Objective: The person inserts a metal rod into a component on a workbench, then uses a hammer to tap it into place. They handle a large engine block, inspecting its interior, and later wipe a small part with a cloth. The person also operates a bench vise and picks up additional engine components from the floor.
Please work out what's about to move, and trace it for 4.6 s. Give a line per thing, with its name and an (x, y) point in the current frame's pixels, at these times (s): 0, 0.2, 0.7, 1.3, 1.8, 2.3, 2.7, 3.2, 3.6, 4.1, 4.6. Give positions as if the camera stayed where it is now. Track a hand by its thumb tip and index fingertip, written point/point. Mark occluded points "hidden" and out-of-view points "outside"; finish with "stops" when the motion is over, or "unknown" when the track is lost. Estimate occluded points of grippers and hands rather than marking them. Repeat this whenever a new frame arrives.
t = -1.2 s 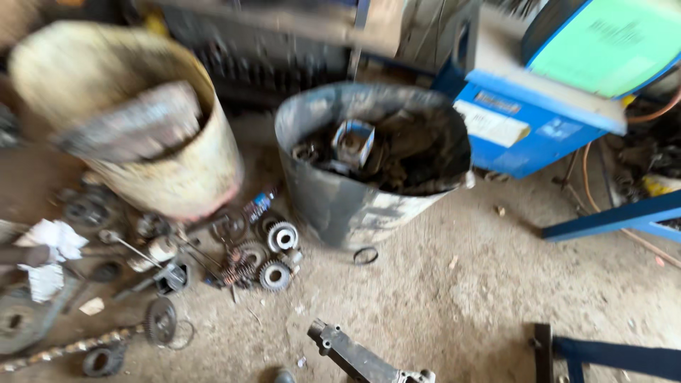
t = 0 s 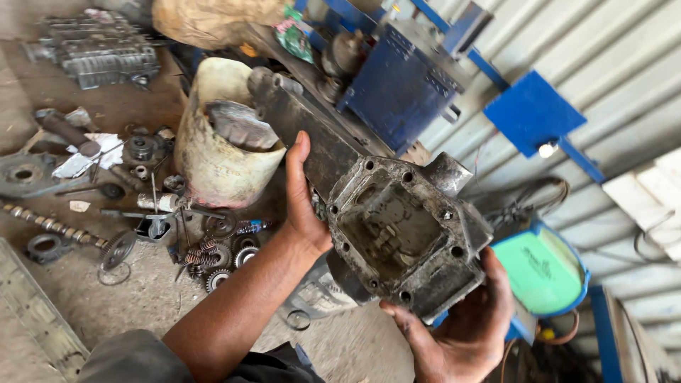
grey cast metal engine housing: (378, 202) (374, 212) (362, 214) (360, 205) (365, 200) (346, 202) (349, 193) (336, 195) (299, 153) (262, 156) (301, 258)
left hand: (299, 135)/(353, 139) (290, 143)/(352, 139) (260, 148)/(328, 136) (247, 140)/(319, 123) (238, 123)/(316, 104) (230, 121)/(313, 100) (219, 125)/(294, 104) (214, 136)/(281, 118) (196, 116)/(257, 104) (228, 132)/(237, 114) (303, 274)/(306, 259)
right hand: (386, 311)/(490, 255) (391, 321)/(512, 251) (403, 334)/(528, 254) (394, 345)/(536, 257) (516, 280)/(469, 200) (509, 262)/(438, 210) (406, 317)/(511, 226) (398, 304)/(488, 207) (370, 248)/(451, 166) (308, 226)/(318, 195) (342, 314)/(331, 296)

